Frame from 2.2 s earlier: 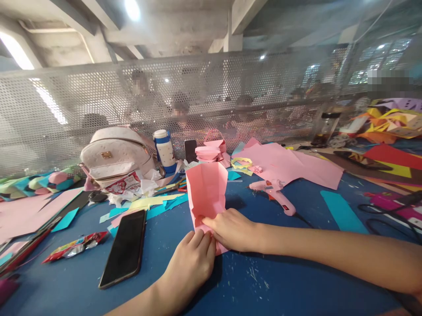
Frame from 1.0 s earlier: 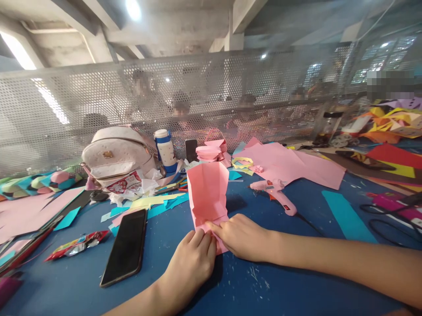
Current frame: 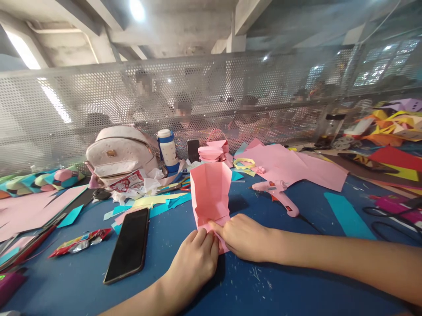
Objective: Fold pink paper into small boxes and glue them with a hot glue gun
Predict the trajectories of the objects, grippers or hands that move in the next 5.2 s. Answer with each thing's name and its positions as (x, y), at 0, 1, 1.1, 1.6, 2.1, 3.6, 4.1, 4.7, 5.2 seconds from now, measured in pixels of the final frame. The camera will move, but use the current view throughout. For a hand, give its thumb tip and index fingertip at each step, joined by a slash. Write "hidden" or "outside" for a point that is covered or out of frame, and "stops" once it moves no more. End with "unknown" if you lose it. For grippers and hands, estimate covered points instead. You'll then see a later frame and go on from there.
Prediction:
partly folded pink paper box: (211, 202) (211, 202) (211, 202) (212, 204) (213, 203) (215, 209) (219, 216) stops
pink hot glue gun: (276, 192) (276, 192) (276, 192) (276, 192) (275, 191) (286, 203) (271, 191) (304, 278) (279, 284)
left hand: (208, 244)/(214, 240) (210, 244)/(214, 242) (210, 244)/(214, 241) (213, 243)/(218, 239) (222, 246)/(225, 243) (216, 255)/(230, 240) (233, 271)/(233, 264) (228, 253)/(236, 248) (226, 254)/(235, 250)

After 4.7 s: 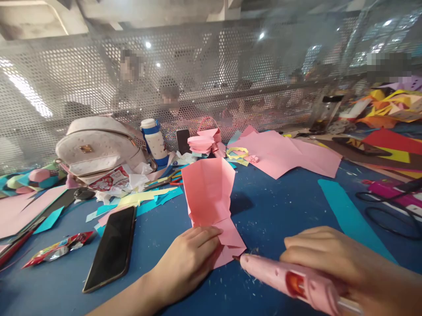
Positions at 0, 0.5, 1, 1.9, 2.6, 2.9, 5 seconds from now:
partly folded pink paper box: (211, 208) (209, 209) (209, 209) (203, 205) stops
pink hot glue gun: (297, 283) (269, 289) (264, 288) hidden (279, 260) (279, 262) (295, 221)
left hand: (216, 252)/(226, 245) (214, 253)/(225, 248) (212, 252)/(223, 244) (208, 248)/(221, 232) (209, 248)/(222, 233) (208, 249)/(222, 235) (210, 250)/(225, 239)
right hand: (297, 282)/(301, 275) (291, 284)/(282, 288) (291, 286)/(274, 281) unknown

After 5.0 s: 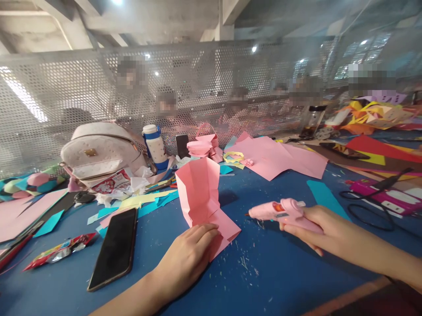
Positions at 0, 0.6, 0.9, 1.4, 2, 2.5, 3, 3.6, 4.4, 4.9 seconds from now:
pink hot glue gun: (284, 213) (262, 176) (263, 180) (265, 185) stops
left hand: (210, 245)/(224, 234) (215, 248)/(227, 240) (216, 247)/(226, 238) (216, 247)/(226, 240) stops
right hand: (283, 223)/(295, 239) (258, 179)/(265, 188) (259, 183)/(264, 191) (286, 202)/(285, 200) (235, 234)/(220, 227) (237, 234)/(224, 232) (236, 235)/(229, 232) (238, 233)/(232, 235) (237, 224)/(230, 227) (239, 223)/(235, 229)

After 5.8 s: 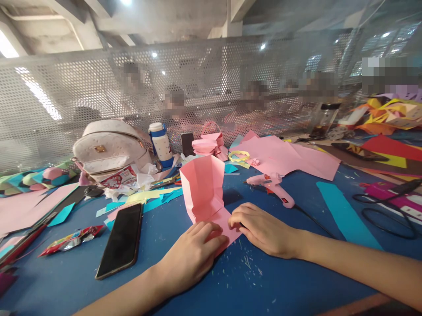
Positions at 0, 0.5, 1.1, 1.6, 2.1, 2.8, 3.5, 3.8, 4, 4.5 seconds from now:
left hand: (219, 248)/(231, 241) (218, 248)/(231, 242) (219, 248)/(230, 241) (219, 247)/(231, 242) (219, 248)/(232, 242) (219, 250)/(232, 243) (225, 257)/(227, 241) (225, 258)/(227, 240) (221, 254)/(227, 240) (212, 237)/(214, 236)
right hand: (241, 227)/(235, 231) (241, 229)/(236, 233) (240, 229)/(234, 231) (241, 225)/(235, 228) (248, 222)/(239, 228) (247, 231)/(236, 235) (250, 229)/(241, 238) (254, 231)/(247, 240) (253, 225)/(245, 234) (254, 228)/(247, 237)

